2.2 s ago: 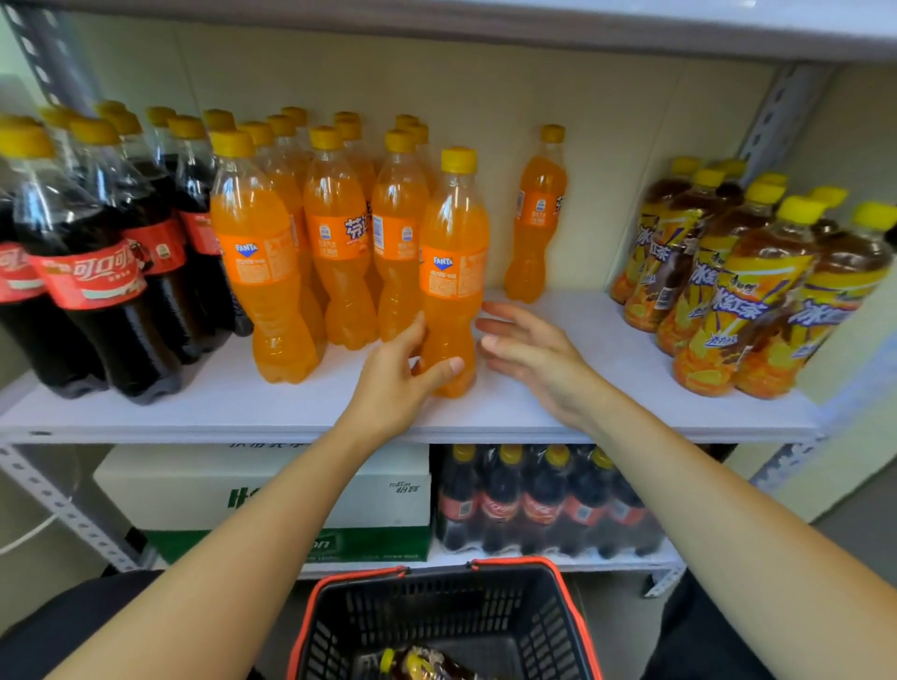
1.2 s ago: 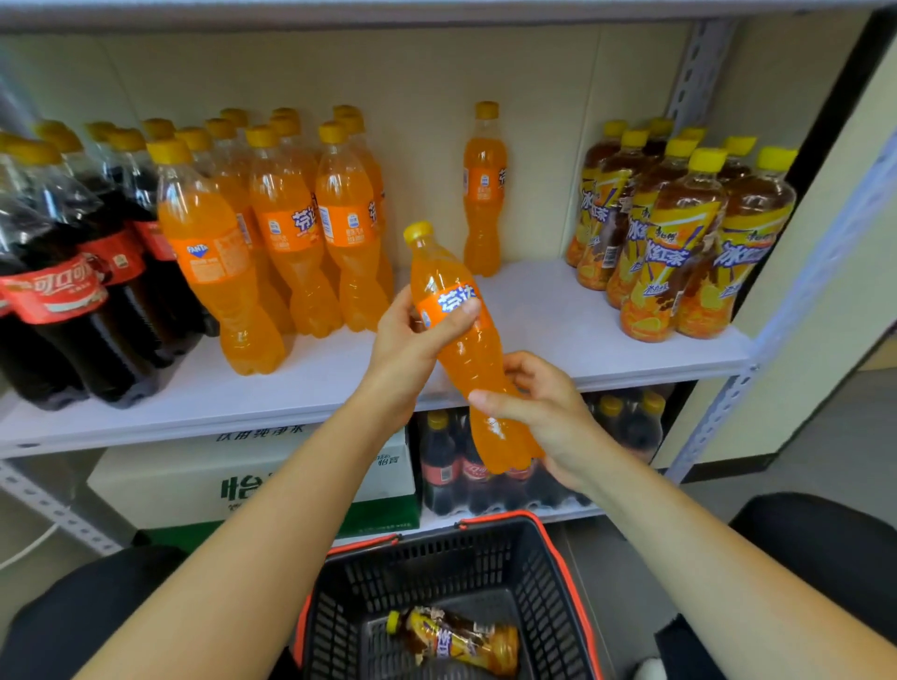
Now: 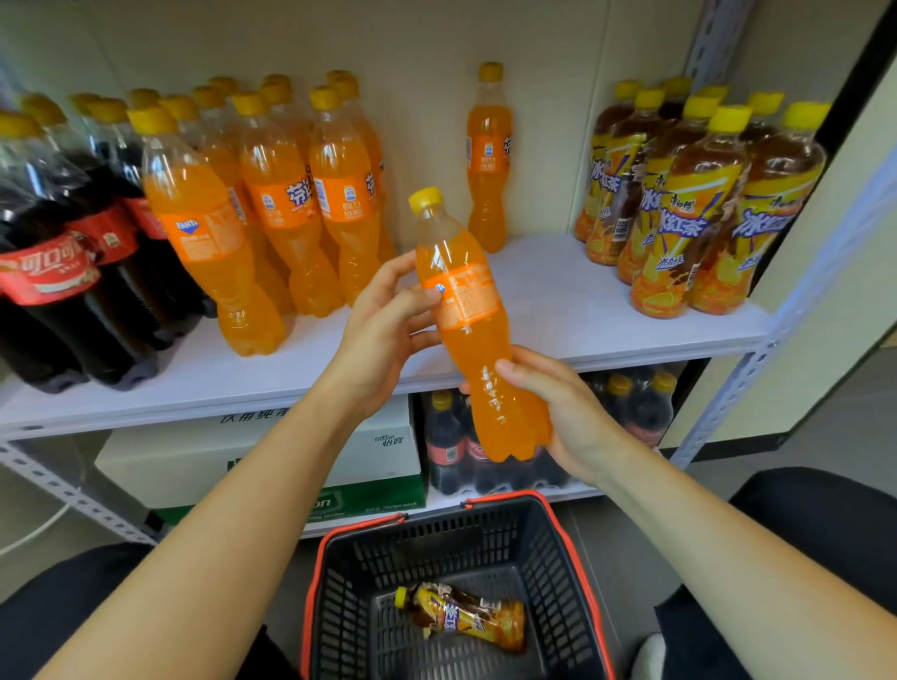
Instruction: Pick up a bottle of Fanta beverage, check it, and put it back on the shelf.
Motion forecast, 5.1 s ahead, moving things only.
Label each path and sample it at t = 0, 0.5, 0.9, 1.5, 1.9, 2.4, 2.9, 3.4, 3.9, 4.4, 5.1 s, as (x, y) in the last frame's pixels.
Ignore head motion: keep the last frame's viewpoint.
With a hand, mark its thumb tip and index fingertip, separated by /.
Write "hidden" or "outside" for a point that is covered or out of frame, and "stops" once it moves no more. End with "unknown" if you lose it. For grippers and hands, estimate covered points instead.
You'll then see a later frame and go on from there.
orange Fanta bottle: (474, 322) (476, 392) (484, 429) (472, 438) (501, 374) (512, 348) (509, 336) (526, 279) (560, 191) (539, 158) (539, 158)
orange Fanta bottle: (346, 202) (346, 202) (346, 202) (346, 202) (346, 202) (346, 202) (346, 202) (346, 202) (346, 202) (346, 202) (368, 204)
left hand: (440, 294)/(438, 258) (452, 311)/(456, 280) (458, 392)/(459, 366) (426, 356)/(427, 315) (461, 407)/(469, 346) (482, 424)/(477, 348) (477, 452)/(478, 360) (438, 379)/(471, 320) (461, 358)/(454, 330) (443, 341)/(439, 316) (351, 249)/(345, 225)
right hand: (496, 362)/(471, 352) (464, 438)/(481, 378) (478, 466)/(494, 397) (480, 478)/(475, 417) (500, 391)/(483, 371) (522, 344)/(495, 344) (510, 350)/(508, 331) (518, 303)/(528, 281) (542, 239)/(583, 191) (526, 203)/(559, 165) (413, 274)/(439, 226)

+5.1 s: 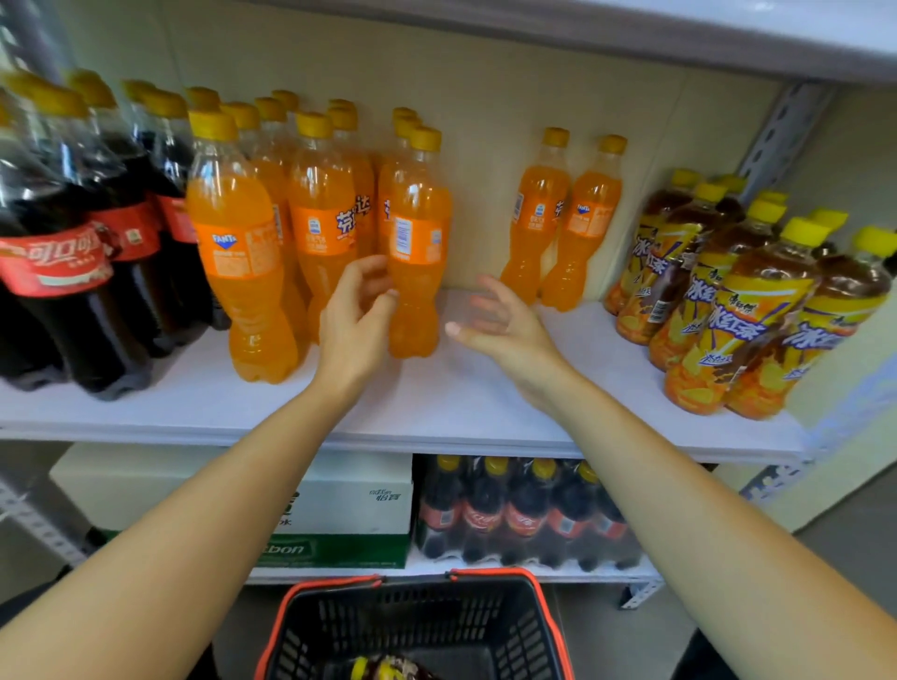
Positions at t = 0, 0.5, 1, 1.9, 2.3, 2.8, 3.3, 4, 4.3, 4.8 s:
orange Fanta bottle: (416, 247) (444, 281) (473, 404) (483, 552) (478, 578) (505, 599) (507, 602) (523, 593) (557, 560) (569, 511)
left hand: (388, 289)/(386, 262) (370, 269)/(396, 271) (433, 339)/(464, 341) (454, 461)/(451, 430) (449, 460)/(462, 421) (508, 563)/(501, 476) (465, 513)/(469, 482) (474, 542)/(489, 489) outside/(525, 508) (532, 581)/(515, 459)
right hand: (447, 324)/(479, 277) (428, 324)/(440, 282) (501, 425)/(463, 411) (467, 570)/(455, 525) (472, 583)/(457, 520) (458, 608)/(482, 502) (459, 607)/(490, 497) (507, 564)/(500, 492) (575, 496)/(534, 475) (584, 493)/(542, 460)

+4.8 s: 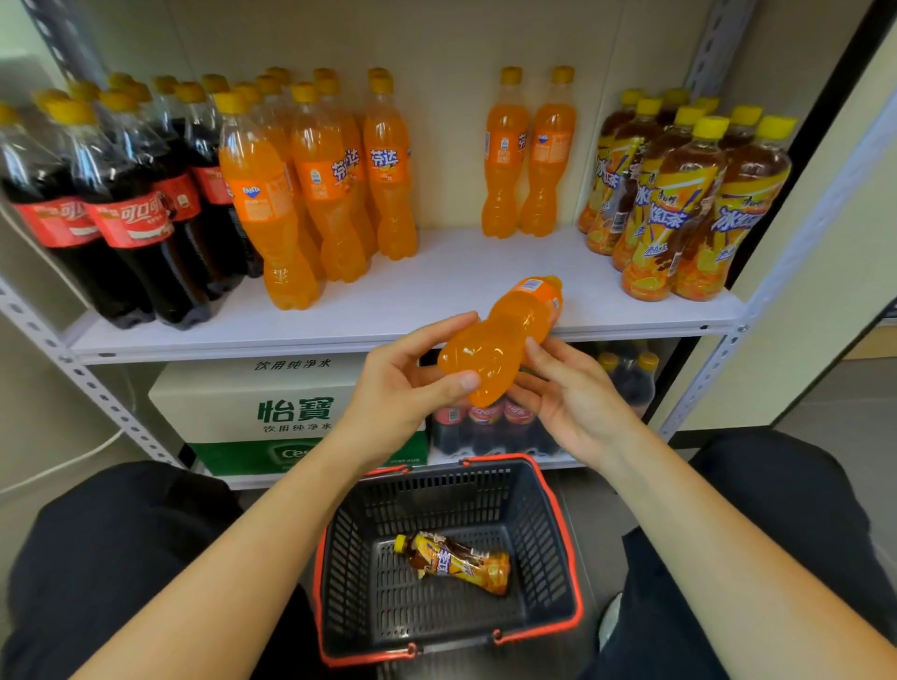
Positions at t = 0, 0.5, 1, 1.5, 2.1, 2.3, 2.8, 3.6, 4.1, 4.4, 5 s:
orange Fanta bottle: (506, 336) (510, 335) (540, 211) (567, 180) (562, 166) stops
orange Fanta bottle: (388, 171) (388, 171) (388, 171) (391, 165) (420, 177) (442, 190) (517, 273) (448, 380) (452, 378) (446, 384) (442, 397)
left hand: (480, 375)/(472, 314) (473, 398)/(480, 338) (420, 293)/(430, 271) (429, 228)/(368, 181) (437, 239)/(413, 205) (455, 254)/(435, 217) (483, 320)/(495, 288) (432, 339)/(436, 317) (426, 345)/(440, 313) (435, 337)/(430, 309) (448, 347)/(432, 318)
right hand: (528, 338)/(505, 331) (529, 328)/(505, 319) (524, 256)/(567, 194) (546, 220)/(574, 183) (542, 212)/(575, 174) (535, 237)/(566, 207) (509, 310)/(501, 292) (460, 420)/(447, 398) (458, 412)/(461, 393) (451, 420)/(453, 395) (442, 429)/(447, 398)

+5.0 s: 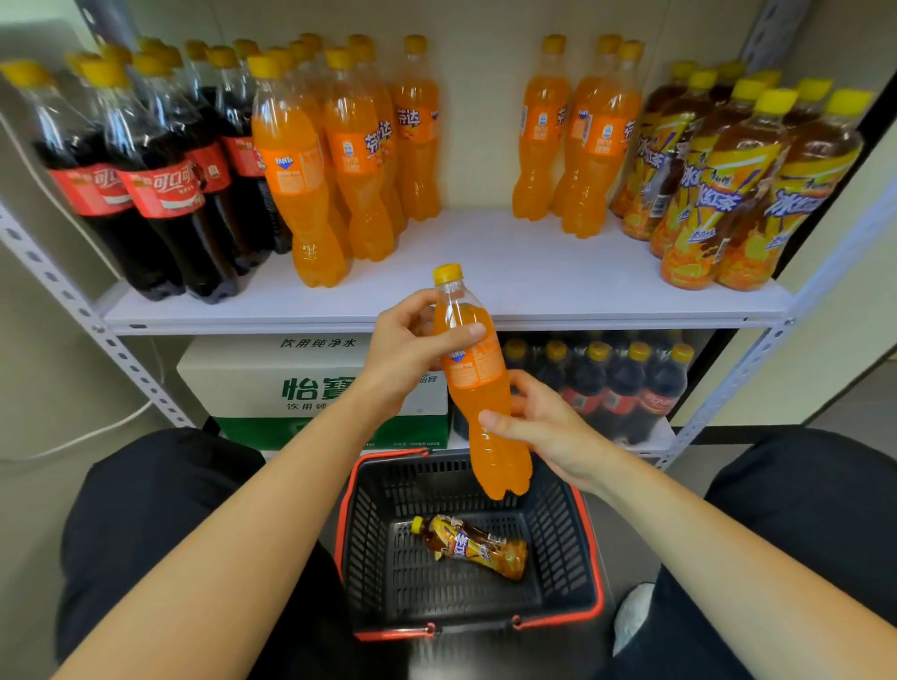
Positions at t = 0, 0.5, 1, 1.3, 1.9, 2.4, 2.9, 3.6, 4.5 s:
orange Fanta bottle: (476, 380) (480, 389) (493, 390) (496, 385) (508, 370) (570, 315) (553, 313) (555, 283) (617, 165)
left hand: (483, 329)/(465, 299) (501, 342)/(475, 316) (479, 339)/(482, 312) (479, 344)/(481, 335) (466, 330)/(471, 289) (498, 389)/(497, 334) (510, 387)/(506, 317) (512, 396)/(503, 328) (452, 192)/(423, 163)
right hand: (473, 413)/(476, 382) (466, 424)/(477, 374) (475, 427)/(494, 366) (478, 426)/(499, 357) (492, 400)/(506, 348) (572, 315)/(564, 305) (564, 311)/(542, 302) (532, 320)/(561, 270) (582, 212)/(640, 154)

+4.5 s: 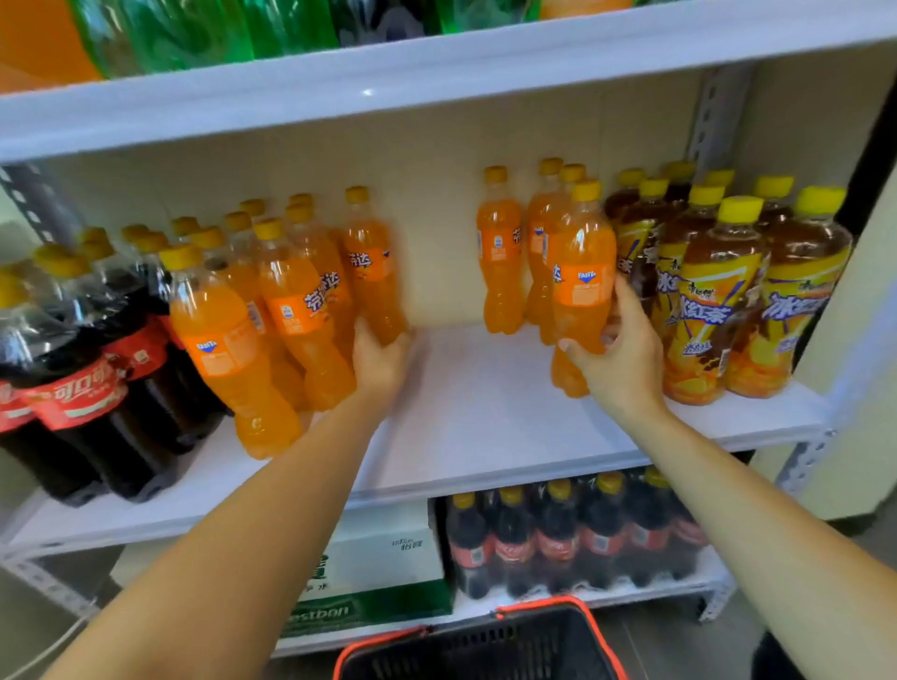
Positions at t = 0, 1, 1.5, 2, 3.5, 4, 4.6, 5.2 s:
orange Fanta bottle: (371, 271) (438, 290) (516, 429) (537, 503) (538, 526) (537, 532) (552, 546) (573, 574)
left hand: (415, 326)/(381, 300) (454, 336)/(431, 309) (515, 494)/(493, 443) (497, 587)/(506, 540) (529, 614)/(498, 539) (528, 608)/(486, 545) (517, 612)/(483, 561) (492, 581)/(493, 552)
right hand: (556, 337)/(606, 270) (564, 361)/(584, 326) (506, 423)/(517, 389) (560, 453)/(529, 444) (554, 477)/(528, 452) (543, 490)/(531, 458) (550, 503)/(548, 457) (551, 542)/(552, 464)

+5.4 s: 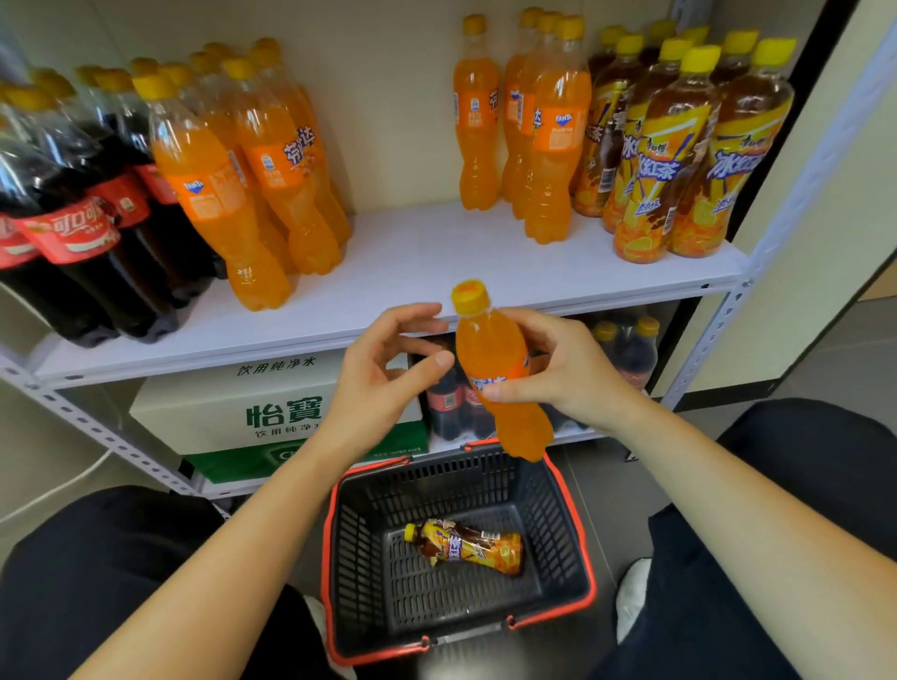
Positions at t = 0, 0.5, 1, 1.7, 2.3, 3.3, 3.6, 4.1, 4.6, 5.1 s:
orange Fanta bottle: (498, 372) (462, 385) (477, 396) (516, 327) (511, 323) (483, 148) (486, 152) (480, 130) stops
orange Fanta bottle: (280, 170) (280, 170) (280, 170) (280, 170) (280, 170) (278, 168) (293, 172) (327, 178) (360, 191) (472, 279)
left hand: (449, 355)/(440, 314) (444, 354)/(427, 352) (436, 358)/(437, 304) (490, 402)/(480, 343) (470, 401)/(468, 314) (343, 231)/(279, 208) (340, 228)/(286, 205) (359, 245)/(330, 212) (385, 269)/(368, 230) (473, 343)/(459, 285)
right hand: (485, 389)/(485, 317) (463, 427)/(452, 341) (467, 405)/(462, 337) (530, 311)/(528, 289) (530, 306)/(525, 283) (461, 193)/(500, 125) (473, 227)/(492, 195) (468, 191)/(486, 179) (439, 228)/(455, 209) (479, 294)/(468, 285)

